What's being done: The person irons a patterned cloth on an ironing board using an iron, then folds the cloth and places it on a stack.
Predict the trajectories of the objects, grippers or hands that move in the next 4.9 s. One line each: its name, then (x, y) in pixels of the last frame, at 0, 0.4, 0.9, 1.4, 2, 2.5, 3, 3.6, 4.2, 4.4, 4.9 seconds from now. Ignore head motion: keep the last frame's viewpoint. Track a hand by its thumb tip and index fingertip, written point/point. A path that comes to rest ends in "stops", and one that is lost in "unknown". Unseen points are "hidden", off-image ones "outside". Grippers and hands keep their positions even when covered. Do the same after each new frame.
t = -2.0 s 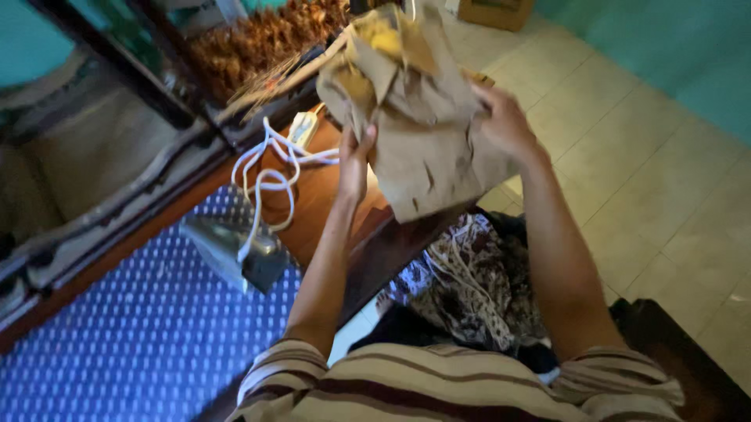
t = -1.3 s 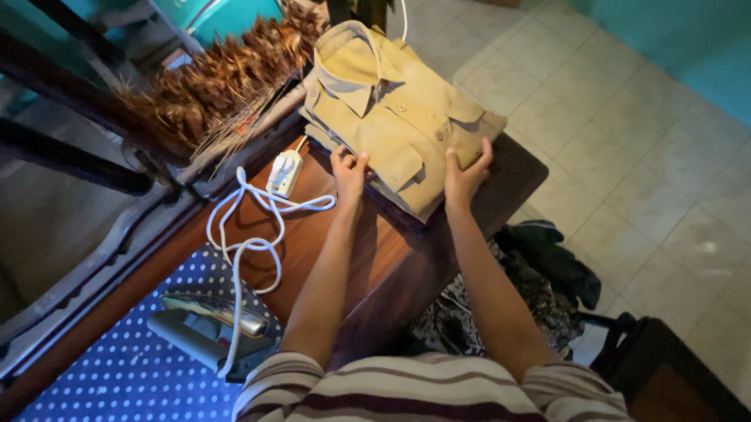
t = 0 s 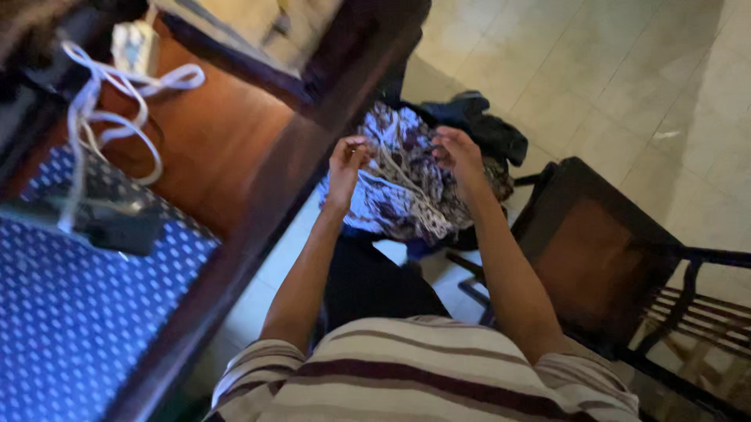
brown and white batik cloth: (393, 182) (393, 182) (427, 170) (468, 310) outside outside outside outside outside outside outside
left hand: (363, 149)/(365, 142) (393, 205)/(390, 191) (399, 223)/(389, 203) (412, 222)/(371, 179) (327, 260)/(317, 238) (177, 408)/(164, 391) outside outside outside outside outside
right hand: (447, 139)/(441, 131) (419, 197)/(420, 182) (421, 194)/(428, 196) (436, 167)/(432, 158) (352, 188)/(327, 193) (211, 385)/(171, 291) outside outside outside/(111, 402) outside outside

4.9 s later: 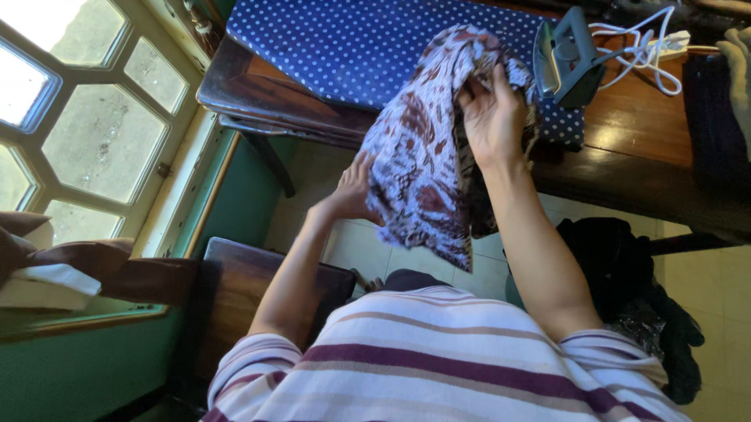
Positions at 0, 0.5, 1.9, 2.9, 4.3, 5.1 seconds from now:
brown and white batik cloth: (434, 147) (457, 144) (433, 152) (409, 156) (404, 185) (383, 193)
left hand: (385, 222)/(372, 152) (370, 146)/(375, 138) (332, 104)/(320, 101) (253, 87)/(264, 78) (394, 143)/(413, 134) (369, 166)/(371, 141)
right hand: (498, 70)/(480, 63) (565, 66)/(554, 59) (546, 96)/(548, 91) (588, 121)/(585, 110) (443, 155)/(435, 172) (601, 70)/(591, 51)

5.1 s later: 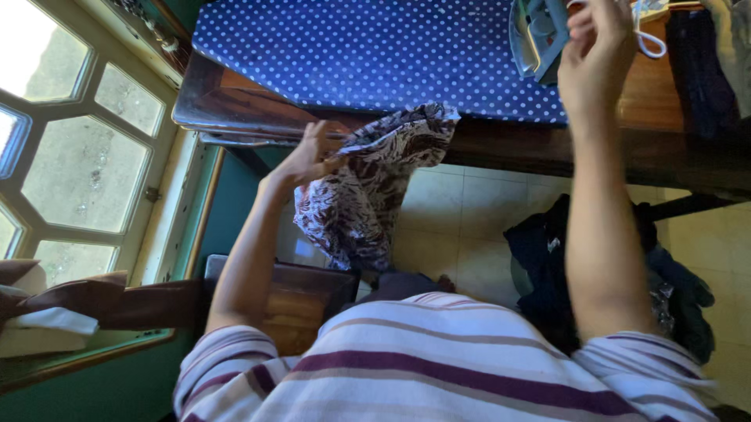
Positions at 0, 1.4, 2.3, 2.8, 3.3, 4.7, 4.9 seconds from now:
brown and white batik cloth: (364, 188) (458, 156) (409, 174) (422, 162) (384, 153) (335, 65) (337, 68)
left hand: (345, 162)/(344, 134) (333, 168)/(332, 163) (274, 125)/(276, 126) (297, 141)/(284, 139) (232, 88)/(219, 92) outside outside
right hand: (575, 31)/(562, 12) (533, 85)/(522, 72) (531, 120)/(521, 115) (584, 94)/(566, 96) (582, 92)/(590, 82) outside (380, 36)/(381, 9)

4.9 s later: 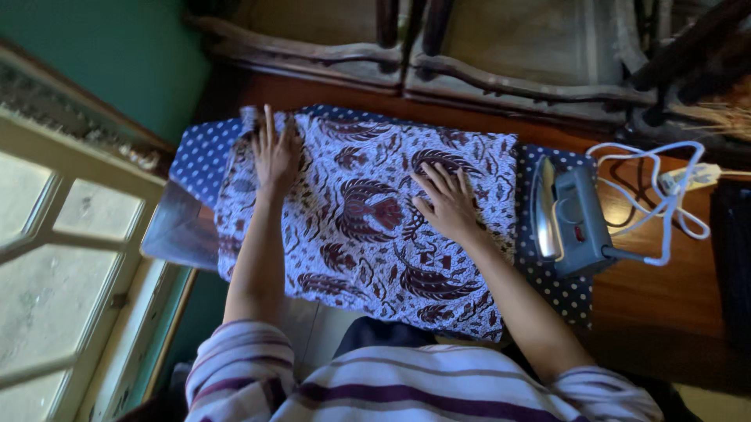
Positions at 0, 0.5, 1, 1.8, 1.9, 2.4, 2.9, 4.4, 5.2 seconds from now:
brown and white batik cloth: (373, 217) (388, 223) (386, 224) (387, 219) (389, 217) (378, 235) stops
grey-blue electric iron with white cord: (570, 219) (570, 219) (570, 219) (570, 219) (570, 219) (569, 208) (465, 270) (336, 219) (328, 179)
left hand: (298, 141)/(289, 118) (265, 145)/(230, 131) (269, 136)/(251, 128) (378, 169)/(378, 144) (388, 182)/(383, 156) (378, 181)/(374, 158) (373, 181)/(372, 160) (264, 204)/(231, 202) (244, 232)/(249, 224)
right hand: (418, 191)/(420, 168) (484, 146)/(495, 136) (497, 135)/(504, 135) (524, 224)/(527, 213) (531, 219)/(535, 206) (563, 176)/(593, 156) (433, 265)/(451, 244) (319, 221)/(338, 209) (323, 174)/(321, 143)

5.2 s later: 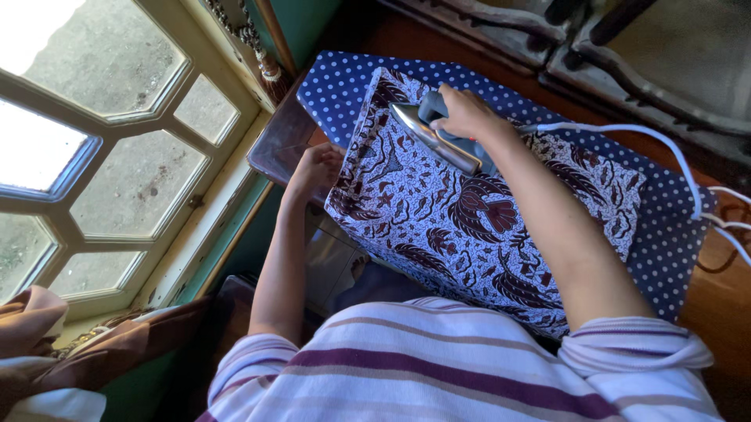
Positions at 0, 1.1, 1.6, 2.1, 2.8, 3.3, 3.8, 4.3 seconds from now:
grey-blue electric iron with white cord: (444, 132) (408, 127) (411, 125) (418, 138) (466, 209) (506, 149) (585, 187) (650, 220)
left hand: (338, 161)/(344, 155) (365, 160)/(349, 165) (352, 150)/(343, 156) (351, 151)/(335, 135) (401, 134)/(401, 111) (428, 125)/(417, 98) (436, 121)/(433, 96) (467, 142)/(459, 113)
right hand: (435, 127)/(442, 95) (381, 126)/(401, 101) (393, 116)/(412, 107) (397, 133)/(417, 125) (442, 205)/(463, 187) (486, 132)/(514, 127) (557, 161)/(578, 165) (628, 188)/(649, 190)

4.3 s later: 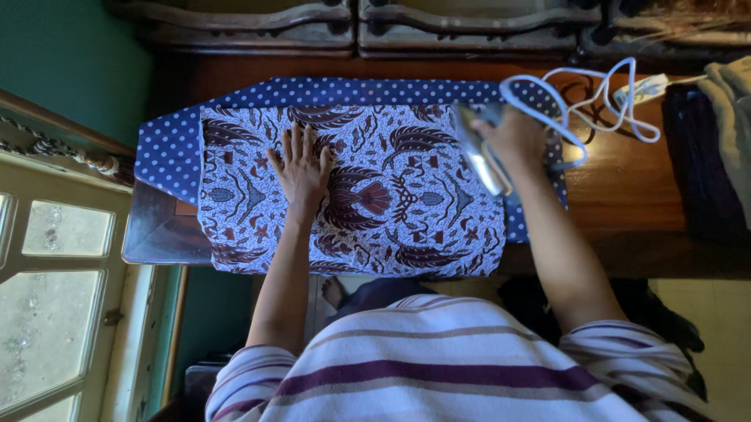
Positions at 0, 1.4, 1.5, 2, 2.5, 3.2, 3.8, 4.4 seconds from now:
brown and white batik cloth: (352, 193) (370, 173) (368, 173) (374, 178) (359, 169) stops
grey-blue electric iron with white cord: (493, 147) (567, 141) (567, 141) (567, 141) (567, 141) (450, 173) (454, 124) (317, 151)
left hand: (325, 149)/(306, 126) (270, 136)/(238, 111) (258, 144)/(204, 136) (260, 101)/(238, 98) (351, 142)/(341, 119) (319, 139)/(329, 123) (299, 168)/(303, 156) (222, 171)/(199, 167)
right hand: (473, 125)/(493, 118) (487, 113)/(514, 103) (483, 123)/(511, 111) (492, 92)/(501, 91) (497, 121)/(503, 101) (429, 172)/(449, 158) (435, 101)/(460, 83) (303, 146)/(325, 124)

